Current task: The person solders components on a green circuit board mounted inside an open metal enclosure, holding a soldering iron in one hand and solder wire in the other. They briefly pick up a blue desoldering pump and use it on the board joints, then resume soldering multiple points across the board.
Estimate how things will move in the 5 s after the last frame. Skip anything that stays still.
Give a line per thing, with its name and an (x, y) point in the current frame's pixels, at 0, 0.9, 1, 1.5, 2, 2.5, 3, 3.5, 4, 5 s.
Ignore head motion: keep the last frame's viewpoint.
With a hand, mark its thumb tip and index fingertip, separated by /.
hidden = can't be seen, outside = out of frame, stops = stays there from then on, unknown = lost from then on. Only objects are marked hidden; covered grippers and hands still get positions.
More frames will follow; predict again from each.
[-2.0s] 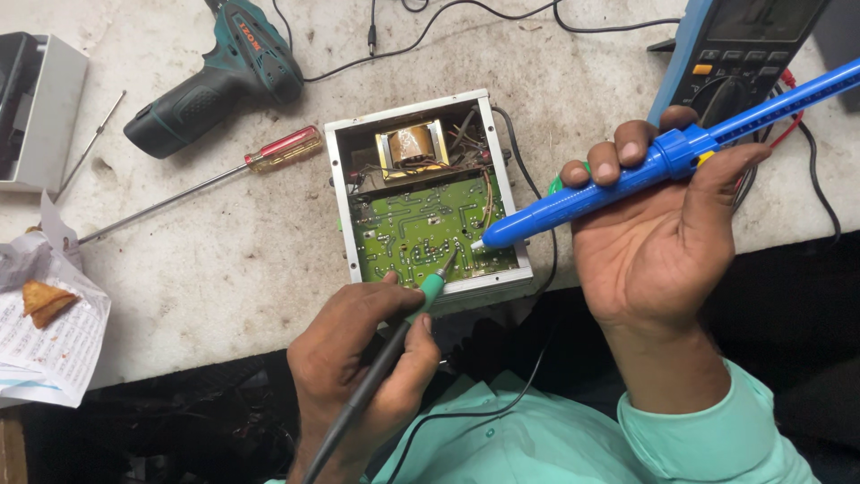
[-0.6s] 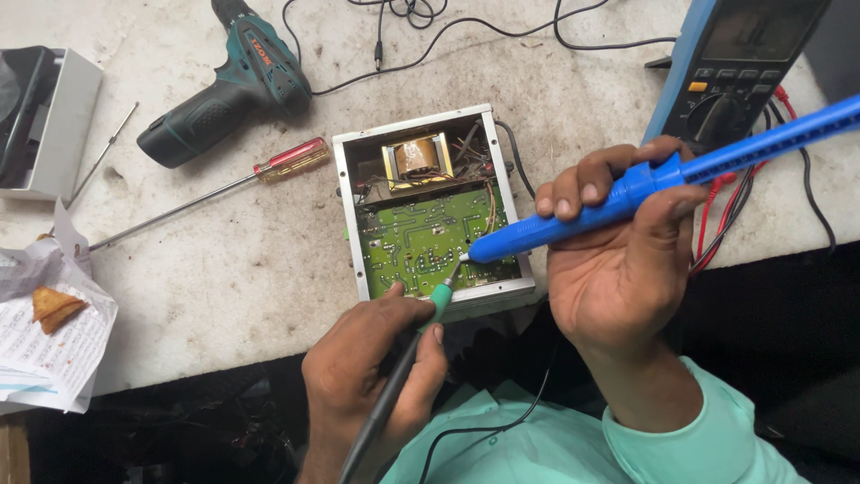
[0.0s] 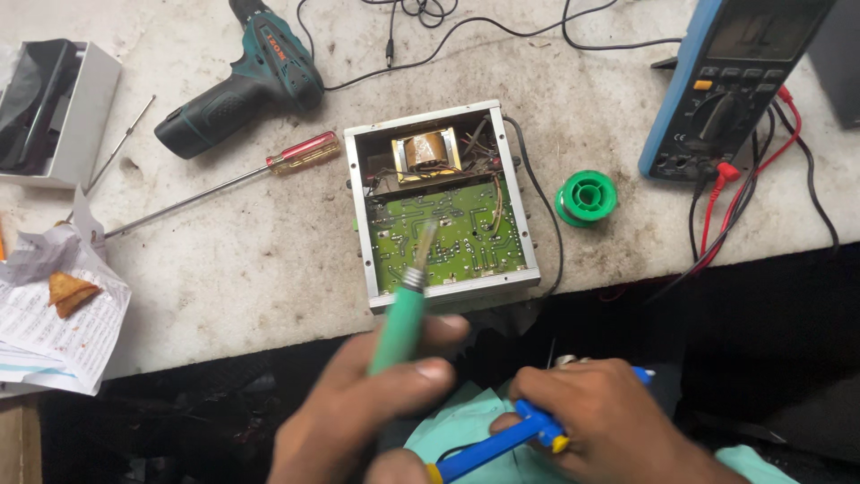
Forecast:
soldering iron with green grip and black handle: (396, 343) (390, 326) (393, 324) (401, 327) (397, 326) (400, 328) (405, 327) (405, 327) (404, 326) (309, 376)
blue desoldering pump: (542, 422) (769, 257) (798, 209) (714, 157) (668, 156) (661, 156) (652, 156) (645, 157) (630, 161) (527, 416)
left hand: (427, 448)/(424, 379) (410, 325)/(399, 293) (417, 314)/(409, 284) (421, 323)/(419, 291) (418, 319)/(412, 284) (424, 318)/(416, 286) (428, 319)/(425, 284) (428, 317)/(423, 287) (429, 317)/(425, 287) (386, 430)/(359, 383)
right hand: (512, 433)/(526, 404) (808, 316)/(737, 225) (851, 275)/(762, 190) (771, 213)/(693, 152) (723, 204)/(651, 150) (718, 195)/(645, 146) (706, 192)/(637, 144) (698, 190)/(630, 142) (678, 189)/(613, 154) (497, 427)/(515, 402)

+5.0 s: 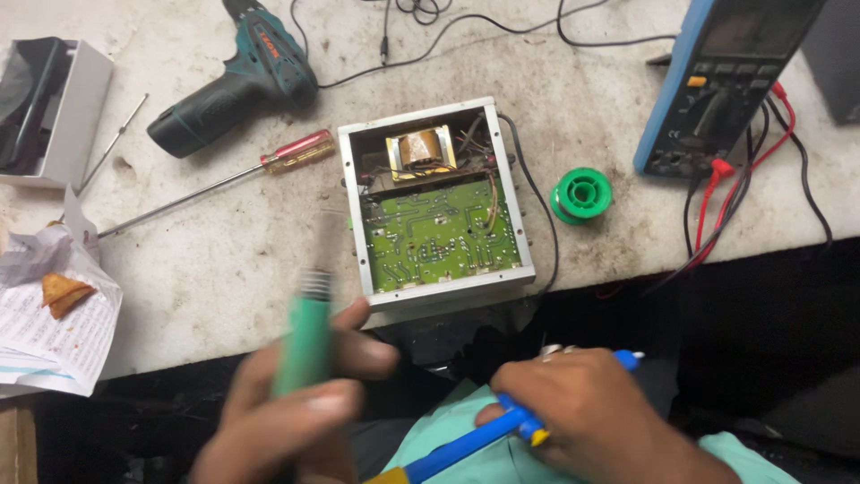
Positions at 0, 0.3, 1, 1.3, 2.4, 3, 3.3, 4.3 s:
soldering iron with green grip and black handle: (301, 376) (459, 386) (385, 328) (389, 324) (402, 333) (403, 330) (405, 331) (441, 343)
blue desoldering pump: (523, 414) (495, 426) (813, 301) (800, 317) (687, 176) (631, 171) (625, 173) (530, 424)
left hand: (379, 430)/(352, 383) (509, 402)/(509, 362) (403, 319)/(395, 293) (410, 316)/(399, 291) (422, 322)/(411, 291) (425, 322)/(414, 292) (426, 319)/(415, 293) (465, 417)/(477, 356)
right hand: (493, 425)/(512, 400) (466, 456)/(471, 439) (852, 384)/(799, 278) (842, 402)/(775, 326) (741, 232)/(655, 172) (685, 216)/(606, 167) (669, 202)/(601, 167) (532, 452)/(531, 409)

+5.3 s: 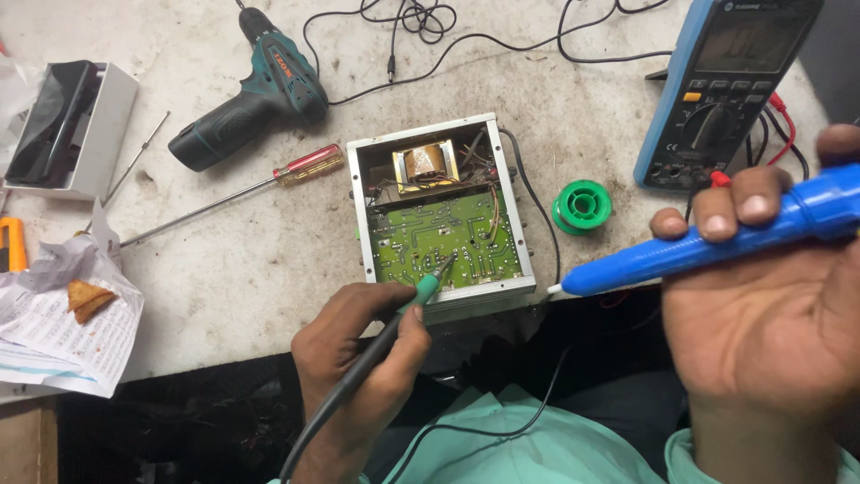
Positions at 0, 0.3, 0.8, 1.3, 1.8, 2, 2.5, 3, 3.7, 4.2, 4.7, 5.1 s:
soldering iron with green grip and black handle: (390, 333) (398, 337) (402, 336) (402, 338) (403, 339) (393, 338) (437, 367) (230, 364) (396, 339) (400, 340) stops
blue desoldering pump: (826, 206) (752, 179) (651, 165) (632, 168) (625, 174) (702, 182) (521, 422) (550, 391) (821, 266) (763, 210) (645, 190) (630, 193)
left hand: (415, 311)/(408, 291) (420, 321)/(412, 298) (424, 319)/(417, 296) (425, 322)/(417, 297) (428, 321)/(420, 295) (414, 322)/(402, 293) (445, 461)/(473, 357) (266, 407)/(262, 324) (420, 324)/(415, 300) (423, 324)/(418, 299) (427, 325)/(420, 302) (429, 328)/(421, 302)
right hand: outside/(776, 191) (827, 222)/(717, 174) (715, 190)/(632, 158) (688, 191)/(614, 159) (675, 189)/(611, 168) (761, 217)/(670, 181) (537, 433)/(520, 395) (523, 410)/(527, 375) outside/(782, 247) (806, 257)/(720, 196) (695, 228)/(628, 174) (675, 234)/(616, 176)

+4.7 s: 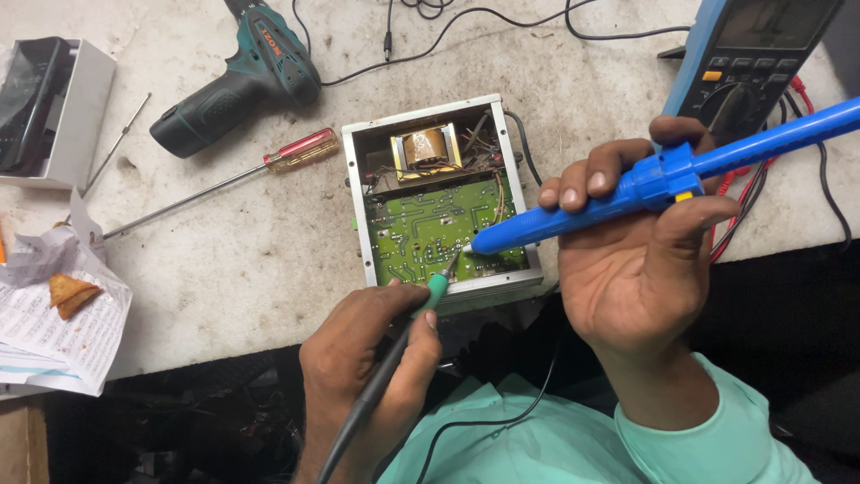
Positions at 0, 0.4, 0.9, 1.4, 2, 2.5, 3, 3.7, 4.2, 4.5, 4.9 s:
soldering iron with green grip and black handle: (404, 336) (406, 336) (405, 339) (311, 381) (235, 375) (377, 331) (386, 329) (383, 331) (386, 328) stops
blue desoldering pump: (665, 176) (651, 179) (655, 180) (544, 404) (543, 381) (759, 136) (634, 113) (619, 127) (608, 131) (605, 131) (594, 143)
left hand: (429, 320)/(421, 295) (431, 322)/(423, 295) (428, 323)/(419, 296) (308, 449)/(335, 357) (254, 402)/(268, 318) (406, 309)/(393, 284) (415, 313)/(407, 280) (414, 307)/(412, 278) stops
right hand: (722, 218)/(646, 158) (702, 225)/(633, 161) (713, 219)/(646, 170) (540, 420)/(530, 390) (523, 419)/(523, 370) (857, 179)/(735, 105) (699, 131)/(618, 78) (681, 147)/(609, 91) (657, 151)/(597, 98) (654, 154)/(593, 101) (624, 163)/(579, 126)

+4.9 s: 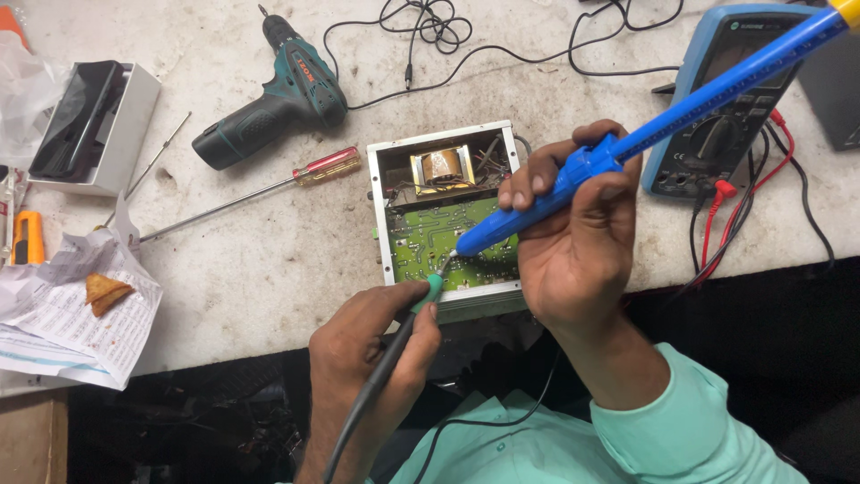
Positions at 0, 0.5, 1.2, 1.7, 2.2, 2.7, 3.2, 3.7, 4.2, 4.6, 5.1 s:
soldering iron with green grip and black handle: (404, 333) (283, 313) (305, 330) (389, 334) stops
blue desoldering pump: (593, 165) (648, 344) (550, 397) (710, 157) (625, 156) (620, 160) (620, 160) (616, 161) (602, 163) (562, 138) (499, 112)
left hand: (434, 312)/(426, 287) (291, 392)/(288, 301) (343, 325)/(339, 270) (416, 313)/(410, 293) stops
right hand: (618, 183)/(580, 151) (578, 359)/(593, 331) (519, 424)/(520, 385) (801, 201)/(681, 149) (684, 177)/(610, 140) (681, 175)/(605, 139) (680, 181)/(605, 142) (677, 178)/(599, 142) (659, 178)/(589, 135) (605, 147)/(547, 119) (537, 109)/(479, 106)

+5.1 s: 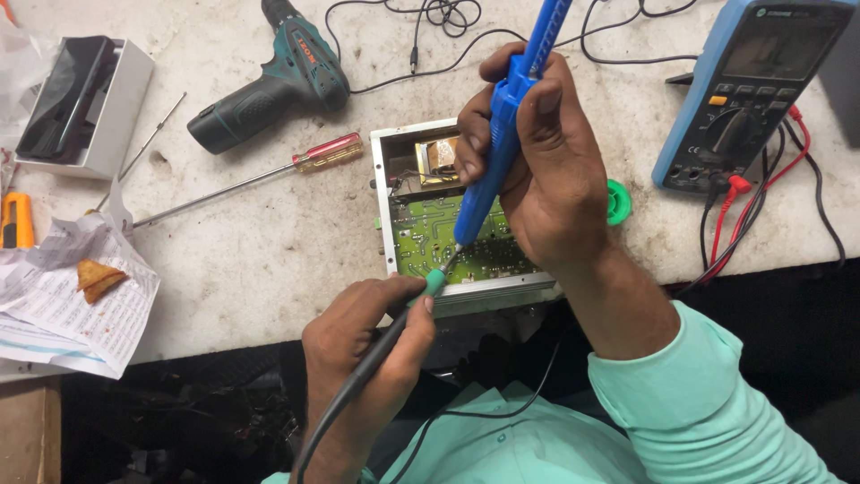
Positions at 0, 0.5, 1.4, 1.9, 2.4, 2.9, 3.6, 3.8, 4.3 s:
soldering iron with green grip and black handle: (396, 327) (355, 324) (219, 358) (362, 319) (376, 321) stops
blue desoldering pump: (515, 97) (763, 127) (539, 399) (849, 310) (830, 291) (735, 253) (649, 236) (643, 237) (635, 257)
left hand: (424, 307)/(418, 288) (375, 307)/(363, 275) (233, 374)/(246, 303) (395, 304)/(395, 285) (407, 303)/(407, 283) (402, 298)/(404, 279) (405, 298)/(406, 280) stops
right hand: (556, 93)/(493, 90) (826, 177)/(699, 127) (525, 434)/(522, 387) outside/(799, 271) (838, 346)/(771, 263) (791, 301)/(722, 233) (696, 275)/(642, 217) (691, 274)/(633, 218) (664, 300)/(625, 236)

